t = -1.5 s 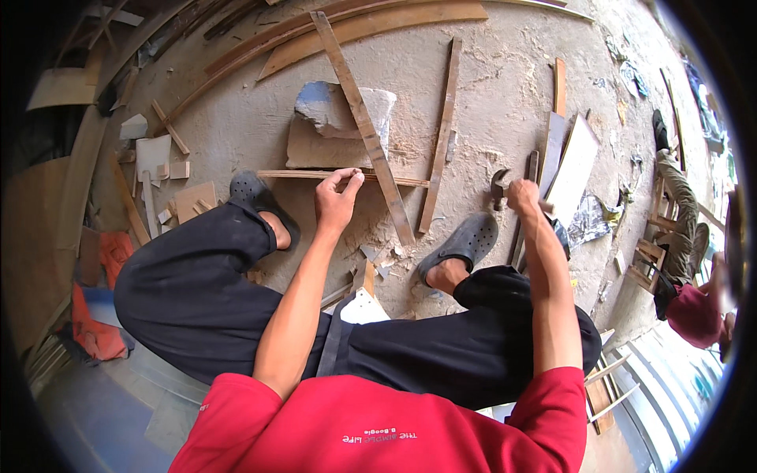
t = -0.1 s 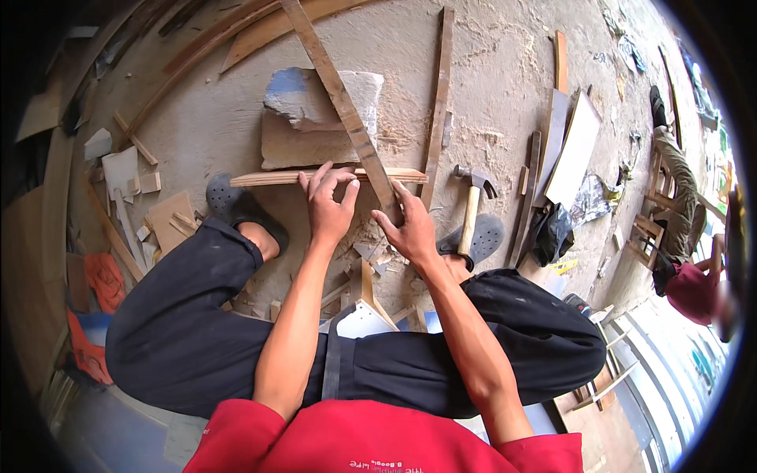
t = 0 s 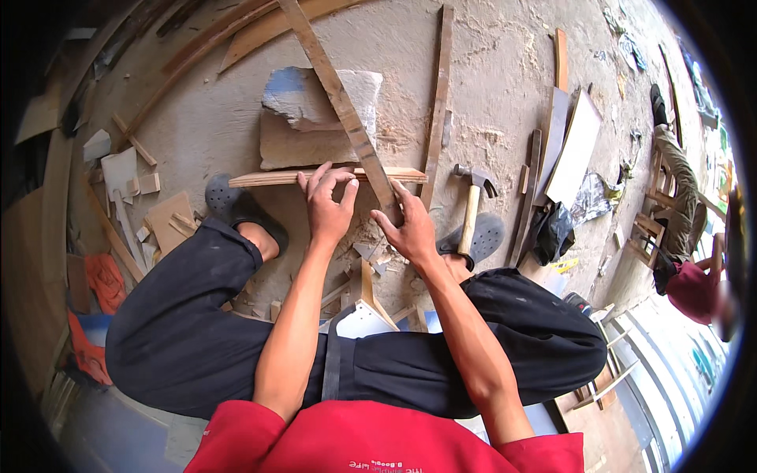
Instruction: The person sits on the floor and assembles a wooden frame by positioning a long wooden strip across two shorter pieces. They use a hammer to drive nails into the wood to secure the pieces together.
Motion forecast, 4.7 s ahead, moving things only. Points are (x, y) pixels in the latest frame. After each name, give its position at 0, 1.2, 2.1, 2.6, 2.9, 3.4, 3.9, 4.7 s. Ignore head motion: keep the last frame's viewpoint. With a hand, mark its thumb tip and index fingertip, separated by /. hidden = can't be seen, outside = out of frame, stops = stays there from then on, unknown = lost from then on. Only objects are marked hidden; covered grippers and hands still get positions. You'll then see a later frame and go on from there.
left hand: (355, 182)/(351, 181) (353, 181)/(350, 178) (374, 175)/(366, 168) (376, 175)/(371, 168) stops

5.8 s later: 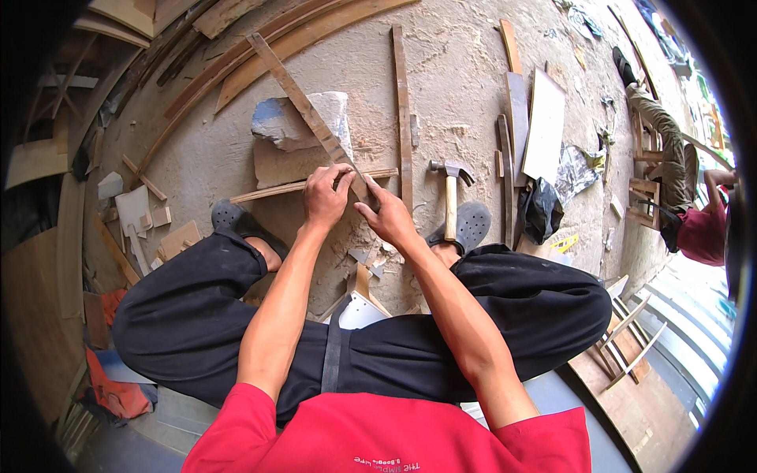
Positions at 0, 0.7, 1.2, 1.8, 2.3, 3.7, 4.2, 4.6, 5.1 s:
claw hammer with wooden handle: (451, 196) (451, 196) (451, 196) (451, 196) (451, 194) (391, 194) (384, 192) (382, 197) (386, 198)
right hand: (357, 206)/(369, 174) (357, 206)/(369, 175) (359, 202)/(371, 177) (413, 184)/(418, 177) (440, 199)/(466, 194) (384, 211)/(395, 203) (380, 208)/(392, 199) (380, 215)/(391, 204) (382, 216)/(393, 207)

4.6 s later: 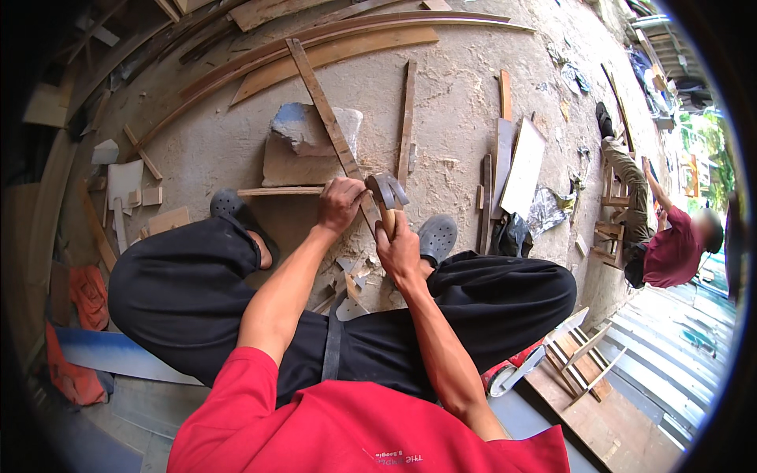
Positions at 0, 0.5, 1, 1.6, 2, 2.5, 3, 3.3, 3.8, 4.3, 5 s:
claw hammer with wooden handle: (388, 209) (392, 211) (401, 207) (394, 207) (392, 208) (395, 208) (404, 207) (404, 207) (396, 205) (406, 210) (398, 222)
left hand: (365, 192)/(364, 187) (367, 193)/(365, 188) (368, 195)/(366, 181) (367, 193)/(364, 187) (366, 194)/(364, 187) (374, 211)/(363, 169) (359, 184)/(346, 162) (352, 153)/(331, 170) (362, 153)/(339, 168) (355, 152)/(335, 171) (337, 201)/(334, 188)
right hand: (382, 225)/(391, 218) (383, 226)/(393, 220) (390, 222)/(399, 215) (382, 221)/(392, 213) (381, 223)/(392, 215) (386, 222)/(395, 214) (393, 220)/(402, 217) (391, 221)/(400, 217) (385, 219)/(395, 219) (385, 221)/(401, 223) (368, 239)/(390, 229)

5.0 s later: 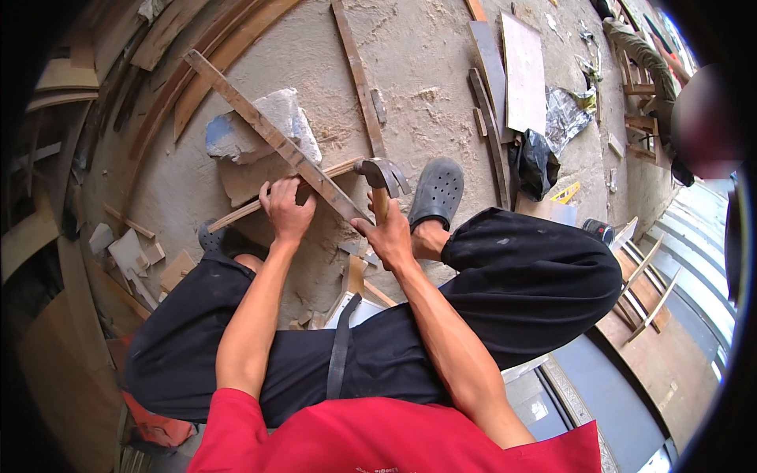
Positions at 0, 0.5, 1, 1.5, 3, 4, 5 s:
claw hammer with wooden handle: (380, 194) (381, 195) (385, 191) (387, 191) (392, 189) (390, 189) (358, 197)
long brown wooden strip: (278, 141) (278, 140) (279, 136) (279, 134) (280, 129) (282, 131) (285, 125)
left hand: (309, 192)/(299, 180) (309, 189)/(300, 181) (314, 188)/(304, 179) (304, 160)/(293, 168) (314, 134)/(295, 152) (316, 134)/(298, 156) (318, 137)/(307, 154)
right hand: (356, 222)/(379, 199) (356, 220)/(378, 198) (360, 218)/(380, 195) (360, 217)/(382, 193) (367, 215)/(386, 190) (366, 213)/(383, 197) (337, 212)/(350, 196)

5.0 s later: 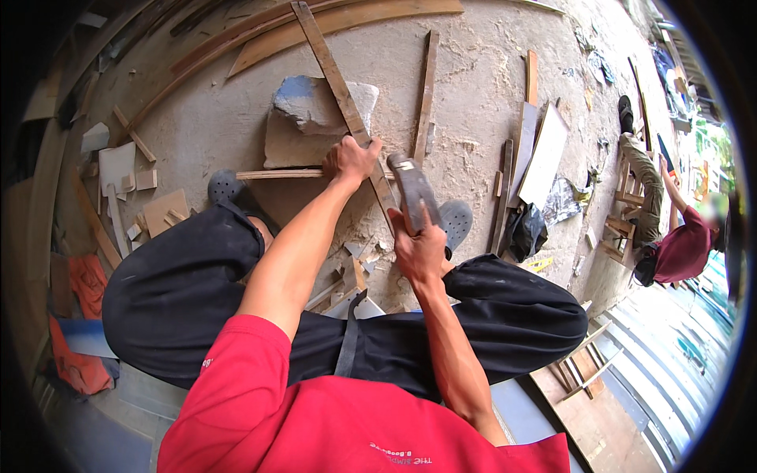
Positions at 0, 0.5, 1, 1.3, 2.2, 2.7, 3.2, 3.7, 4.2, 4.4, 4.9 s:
claw hammer with wooden handle: (414, 207) (412, 210) (410, 157) (411, 160) (416, 208) (410, 206) (410, 204) (411, 210) (415, 205) (424, 213) (413, 223)
right hand: (392, 212)/(405, 204) (396, 216)/(405, 217) (383, 170)/(391, 174) (387, 174)/(396, 177) (393, 214)/(405, 204) (395, 213)/(405, 211) (394, 212)/(402, 210) (391, 215)/(399, 212) (397, 213)/(408, 209) (411, 221)/(424, 218) (413, 225)/(422, 218)

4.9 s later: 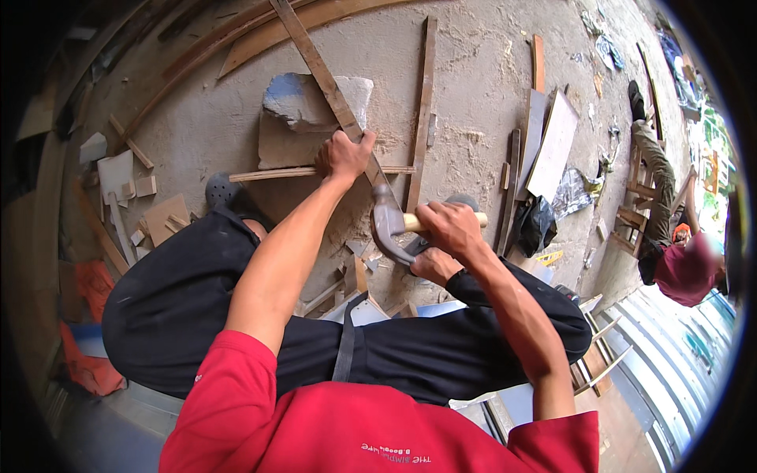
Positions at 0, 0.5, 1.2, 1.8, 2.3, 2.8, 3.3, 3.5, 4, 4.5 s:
claw hammer with wooden handle: (414, 222) (408, 208) (407, 216) (404, 220) (412, 199) (414, 210) (413, 200) (408, 226) (445, 168) (435, 170)
right hand: (414, 225)/(423, 217) (410, 214)/(420, 207) (405, 219)/(420, 212) (403, 221)/(416, 212) (410, 206)/(425, 199) (415, 214)/(428, 209) (416, 209)/(426, 205) (416, 225)/(426, 221) (415, 170)/(427, 169) (406, 172)/(412, 168)

